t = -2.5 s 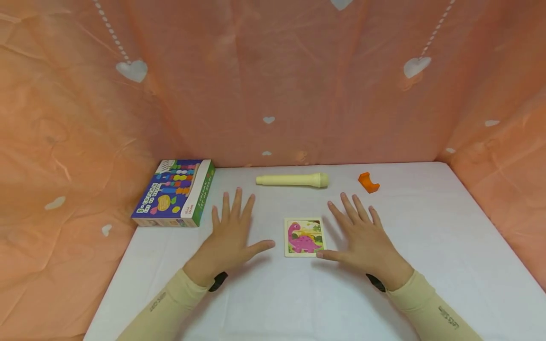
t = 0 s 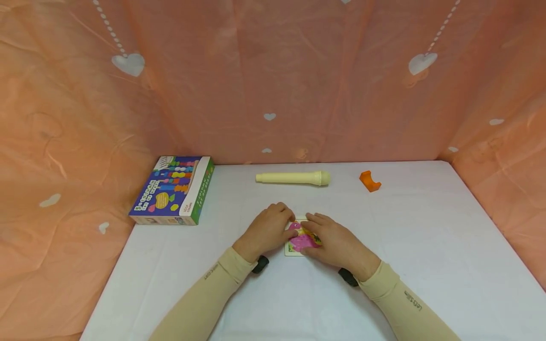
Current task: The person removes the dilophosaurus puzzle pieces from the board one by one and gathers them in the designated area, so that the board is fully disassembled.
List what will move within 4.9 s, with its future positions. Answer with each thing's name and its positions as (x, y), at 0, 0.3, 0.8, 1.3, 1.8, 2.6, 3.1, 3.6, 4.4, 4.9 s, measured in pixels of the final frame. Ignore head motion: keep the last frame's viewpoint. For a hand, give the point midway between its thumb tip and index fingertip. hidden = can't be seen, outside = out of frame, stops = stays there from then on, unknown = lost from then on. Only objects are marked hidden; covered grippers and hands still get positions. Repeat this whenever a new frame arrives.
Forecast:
puzzle piece with pink dinosaur head: (294, 225) (294, 225) (294, 225) (294, 224) (294, 221) (293, 222) (273, 217) (231, 217) (227, 217) (227, 218)
left hand: (292, 227) (292, 228) (292, 227) (293, 225) (294, 223) (292, 220) (269, 211) (226, 210) stops

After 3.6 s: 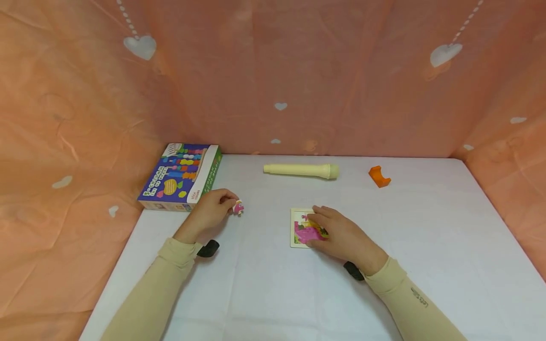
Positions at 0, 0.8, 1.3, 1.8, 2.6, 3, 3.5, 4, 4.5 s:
left hand: (232, 201) (230, 201) (229, 200) (286, 211) (303, 219) (302, 220) (302, 220) (303, 218) (295, 214)
right hand: (306, 230) (306, 230) (314, 224) stops

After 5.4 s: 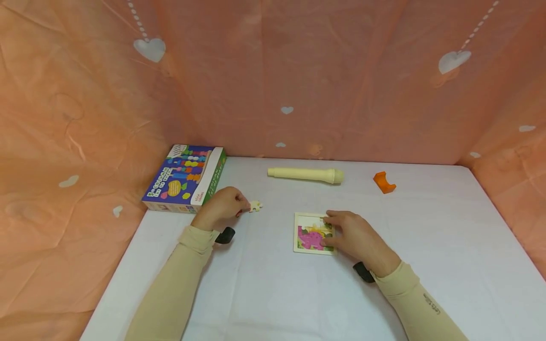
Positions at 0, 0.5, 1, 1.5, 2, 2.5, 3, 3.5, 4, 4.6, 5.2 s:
cream puzzle piece with dark foliage: (325, 224) (325, 224) (325, 224) (325, 224) (325, 224) (325, 224) (328, 223) (328, 223) (329, 223) (327, 222) (280, 206)
left hand: (244, 208) (243, 209) (255, 205) (311, 224) (318, 226) (318, 226) (318, 225) (319, 225) (319, 225) (317, 223) (274, 210)

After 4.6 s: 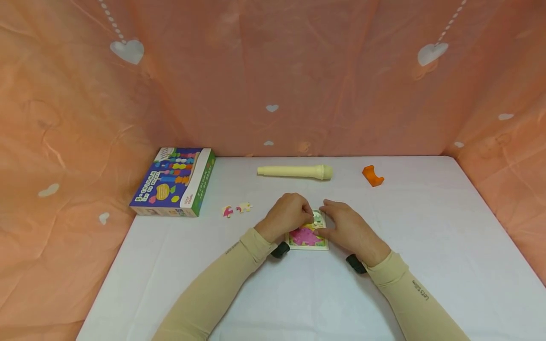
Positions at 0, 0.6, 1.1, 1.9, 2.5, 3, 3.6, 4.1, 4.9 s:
cream puzzle piece with dark foliage: (317, 218) (271, 205) (262, 204) stops
left hand: (308, 219) (265, 209) (255, 208) (265, 204) (290, 228) (291, 231) (292, 231) (291, 229) (292, 225)
right hand: (316, 221) (315, 222) (315, 221) (311, 224) (307, 232) stops

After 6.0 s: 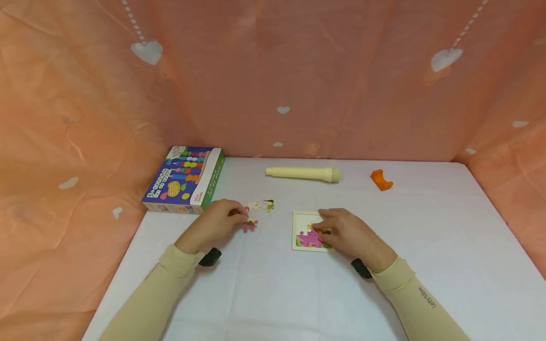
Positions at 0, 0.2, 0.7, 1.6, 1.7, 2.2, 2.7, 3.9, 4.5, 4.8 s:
pink and green puzzle piece: (249, 224) (239, 226) stops
pink and yellow puzzle piece: (313, 232) (313, 232) (313, 232) (313, 232) (313, 232) (315, 231) (313, 230) (312, 228) (263, 224) (254, 223)
left hand: (245, 219) (233, 222) (231, 223) (292, 224) (301, 226) (311, 230) (312, 228) (307, 218) (260, 213) (250, 212)

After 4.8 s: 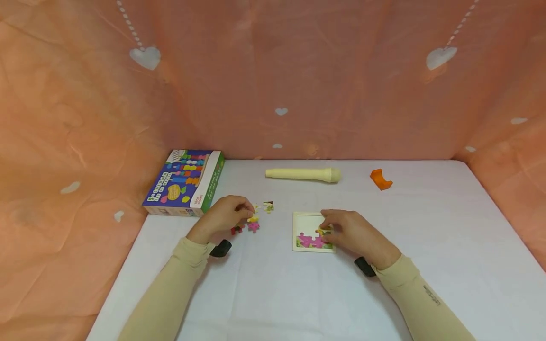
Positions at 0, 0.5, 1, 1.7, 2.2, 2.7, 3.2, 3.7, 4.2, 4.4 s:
yellow and green puzzle piece: (323, 232) (323, 232) (323, 232) (323, 232) (327, 232) (328, 230) (327, 228) (325, 231) (322, 230) (309, 225)
left hand: (250, 214) (248, 217) (248, 215) (311, 227) (320, 232) (320, 233) (321, 231) (321, 227) (318, 222) (305, 219)
right hand: (318, 235) (318, 235) (318, 234) (324, 226) stops

